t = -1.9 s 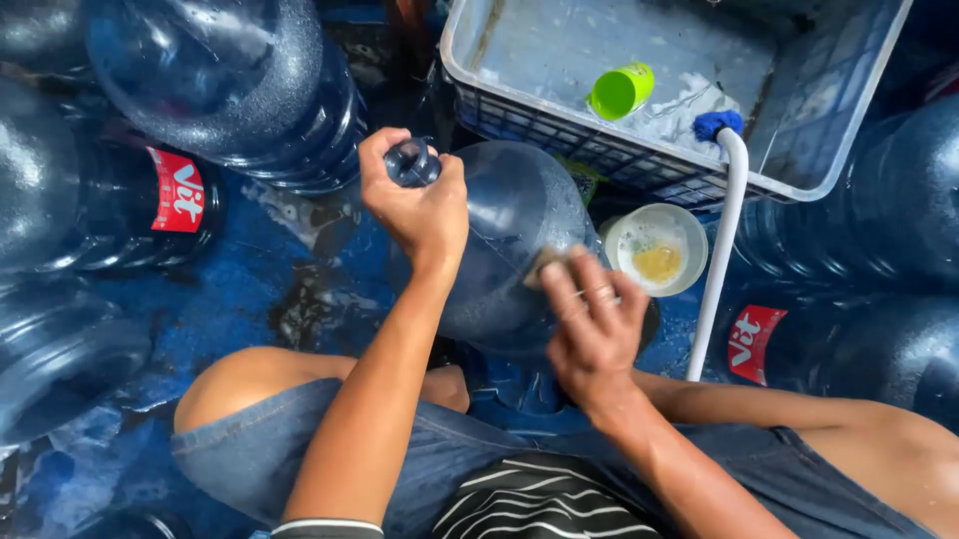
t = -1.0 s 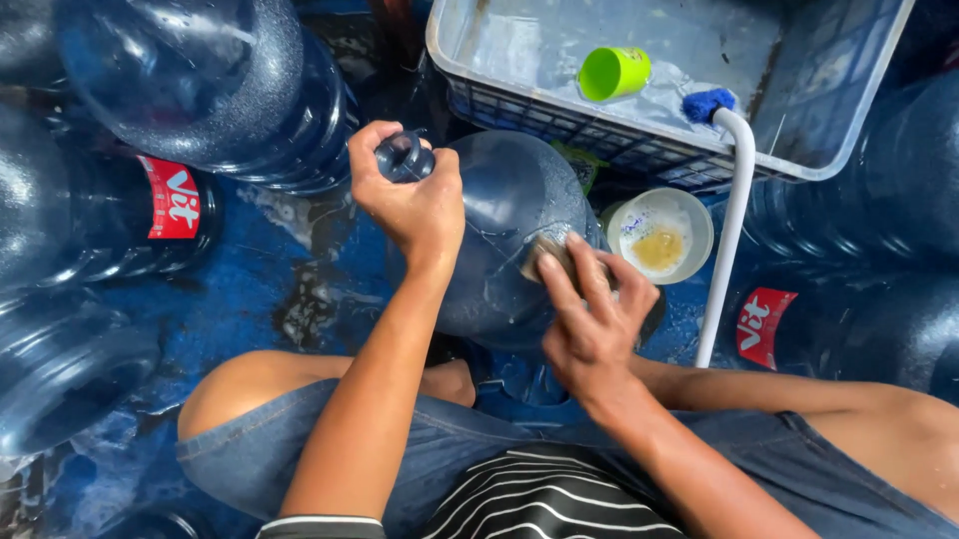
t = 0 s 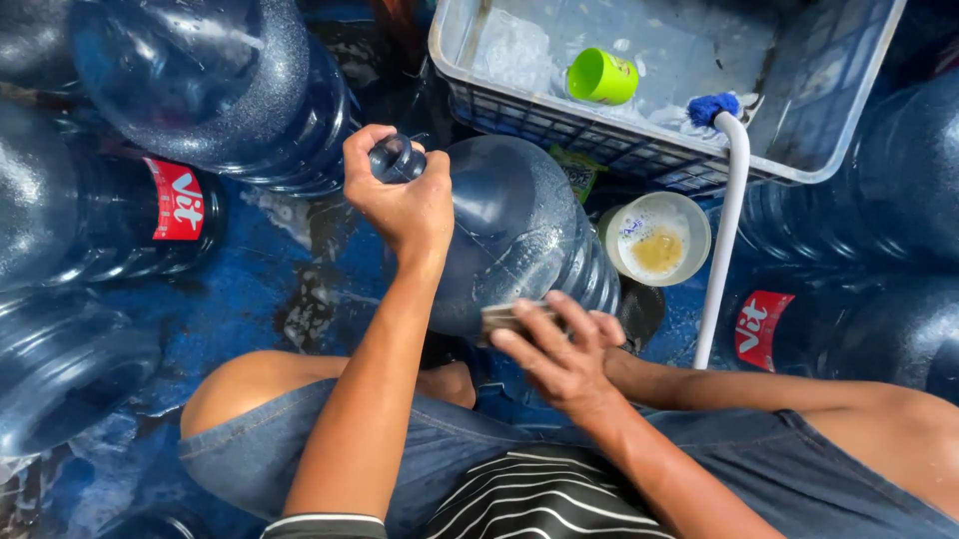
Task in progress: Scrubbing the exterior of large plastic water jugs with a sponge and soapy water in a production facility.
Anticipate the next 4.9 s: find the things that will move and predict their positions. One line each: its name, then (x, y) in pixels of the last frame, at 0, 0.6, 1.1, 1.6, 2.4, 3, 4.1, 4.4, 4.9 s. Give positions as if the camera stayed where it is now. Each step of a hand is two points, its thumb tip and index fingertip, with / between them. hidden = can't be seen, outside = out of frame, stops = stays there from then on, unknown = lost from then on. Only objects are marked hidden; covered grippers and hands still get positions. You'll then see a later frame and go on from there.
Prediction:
large blue plastic water jug: (499, 240) (496, 250) (504, 253) (501, 255) (502, 265) (501, 271) (496, 272) (493, 271) (498, 277)
small brown scrubbing sponge: (506, 320) (565, 258) (495, 291) (500, 336) (540, 328) (548, 257) (568, 274) (542, 328) (578, 260)
left hand: (437, 158)/(400, 134) (453, 168)/(421, 140) (457, 172)/(435, 145) (464, 173)/(444, 146) (458, 175)/(441, 148) (467, 185)/(448, 154) (464, 186)/(447, 156) (456, 181)/(436, 149) (463, 192)/(448, 162)
right hand: (523, 347)/(493, 325) (573, 298)/(558, 263) (549, 342)/(516, 291) (544, 356)/(492, 330) (548, 351)/(522, 326) (584, 282)/(558, 253) (571, 306)/(553, 279) (535, 369)/(516, 344) (587, 297)/(572, 262)

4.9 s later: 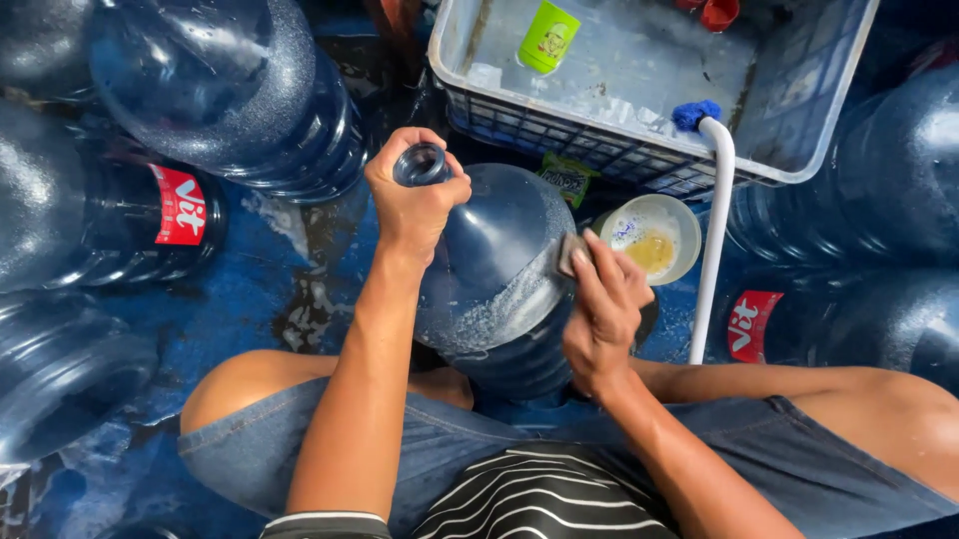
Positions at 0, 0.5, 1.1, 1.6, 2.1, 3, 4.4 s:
large blue plastic water jug: (494, 273) (494, 259) (507, 255) (516, 249) (515, 250) (517, 270) (514, 259)
small brown scrubbing sponge: (574, 255) (491, 288) (578, 245) (504, 268) (510, 279) (533, 265) (557, 222)
left hand: (460, 188)/(445, 158) (460, 205)/(452, 176) (477, 198)/(467, 177) (491, 195)/(479, 170) (492, 200)/(483, 179) (498, 232)/(501, 214) (515, 192)/(480, 199)
right hand: (583, 291)/(568, 256) (562, 313)/(510, 279) (591, 298)/(545, 261) (560, 305)/(508, 255) (569, 316)/(502, 275) (581, 292)/(534, 246) (544, 273)/(556, 215)

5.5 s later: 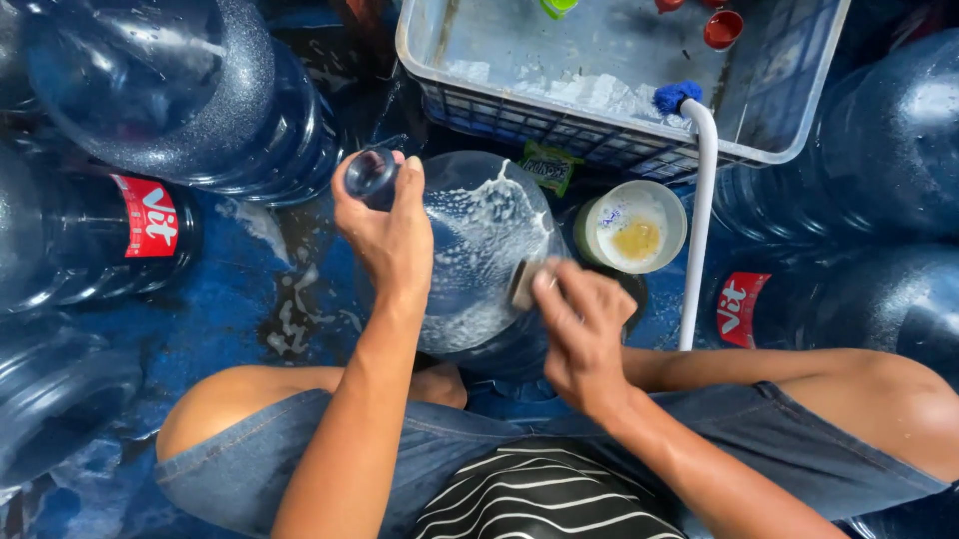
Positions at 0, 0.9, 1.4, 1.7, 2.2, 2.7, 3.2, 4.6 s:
large blue plastic water jug: (470, 259) (464, 263) (475, 250) (484, 246) (473, 239) (480, 243) (474, 257) (477, 257)
small brown scrubbing sponge: (526, 284) (546, 263) (639, 213) (624, 231) (540, 242) (478, 325) (535, 263) (516, 338)
left hand: (422, 157)/(385, 153) (409, 161)/(370, 151) (414, 187)/(382, 161) (447, 198)/(428, 173) (423, 168)/(382, 141) (426, 163)/(382, 144) (438, 193)/(424, 176) (437, 191)/(424, 171)
right hand: (565, 304)/(542, 261) (553, 298)/(544, 266) (644, 229)/(649, 202) (629, 236)/(625, 237) (554, 277)/(556, 236) (515, 339)/(472, 319) (544, 319)/(509, 274) (537, 351)/(504, 343)

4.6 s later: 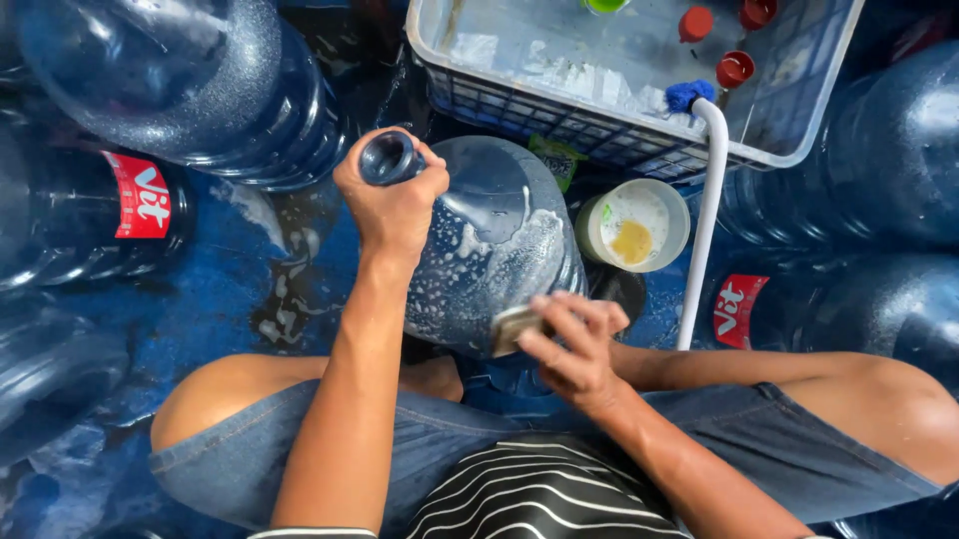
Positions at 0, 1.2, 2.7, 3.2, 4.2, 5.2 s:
large blue plastic water jug: (479, 246) (478, 262) (476, 255) (469, 262) (463, 265) (475, 263)
small brown scrubbing sponge: (517, 328) (549, 232) (505, 271) (568, 243) (521, 304) (500, 306)
left hand: (439, 176)/(426, 156) (468, 213)/(462, 191) (487, 160)/(422, 154) (431, 163)/(402, 150) (421, 179)/(397, 159) (439, 183)/(430, 161)
right hand: (538, 342)/(505, 333) (572, 288)/(528, 245) (560, 301)/(527, 251) (575, 284)/(554, 252) (544, 328)/(510, 301) (551, 320)/(515, 290)

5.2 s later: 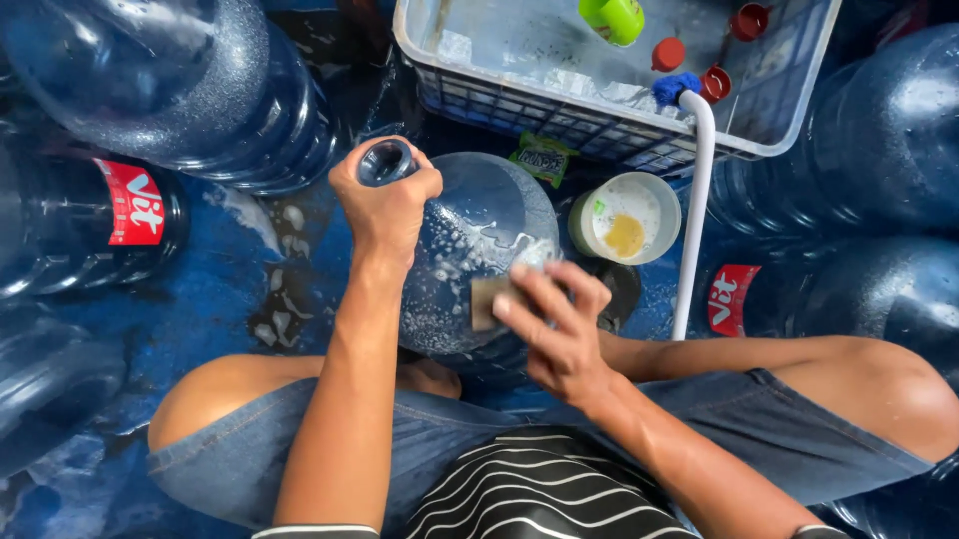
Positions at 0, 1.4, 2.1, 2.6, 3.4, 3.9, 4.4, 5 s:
small brown scrubbing sponge: (493, 302) (523, 280) (537, 230) (473, 294) (563, 201) (485, 190) (554, 222) (495, 334)
left hand: (430, 182)/(421, 160) (429, 207)/(416, 183) (439, 207)/(433, 190) (441, 209)/(437, 193) (488, 212)/(472, 209) (479, 185)/(437, 175) (432, 165)/(405, 161) (414, 163)/(392, 151)
right hand: (544, 315)/(507, 286) (555, 322)/(532, 275) (585, 270)/(543, 220) (534, 321)/(474, 294) (558, 256)/(555, 197) (493, 239)/(500, 186) (562, 266)/(542, 229) (525, 346)/(490, 335)

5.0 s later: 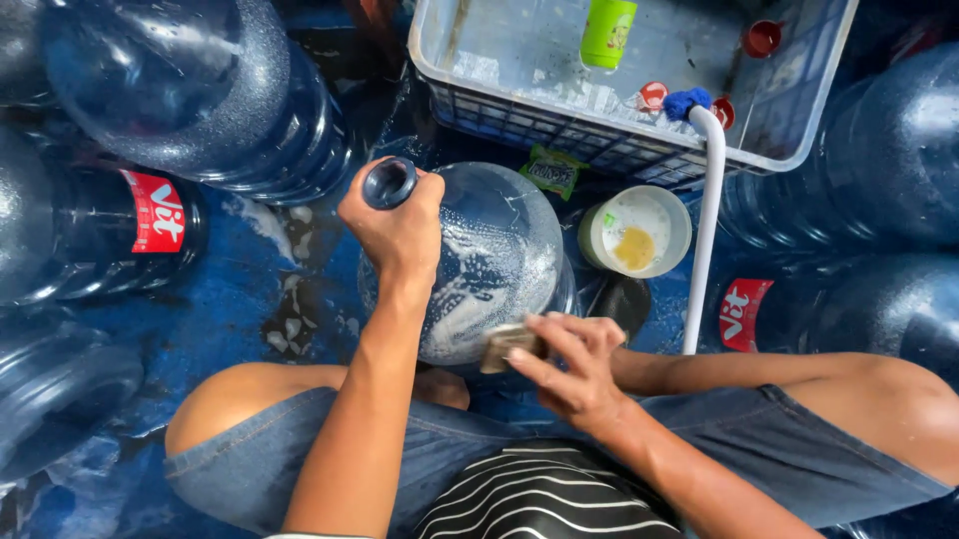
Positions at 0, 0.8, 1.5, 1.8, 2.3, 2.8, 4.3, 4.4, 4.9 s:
large blue plastic water jug: (468, 266) (468, 268) (474, 272) (477, 279) (479, 280) (478, 282) (488, 288) (492, 288) (497, 288)
small brown scrubbing sponge: (508, 347) (491, 362) (507, 331) (518, 279) (484, 364) (542, 329) (526, 293) (541, 246) (511, 319)
left hand: (432, 177)/(411, 164) (428, 180)/(415, 169) (440, 190)/(426, 178) (450, 201)/(438, 187) (451, 207)/(444, 193) (447, 209)/(436, 193) (462, 224)/(456, 203) (472, 229)/(464, 207) (483, 236)/(478, 217)
right hand: (537, 360)/(503, 348) (526, 377)/(499, 355) (550, 344)/(525, 315) (562, 305)/(537, 270) (548, 360)/(488, 341) (550, 369)/(520, 336) (565, 339)/(516, 305) (599, 273)/(544, 236) (584, 340)/(509, 309)

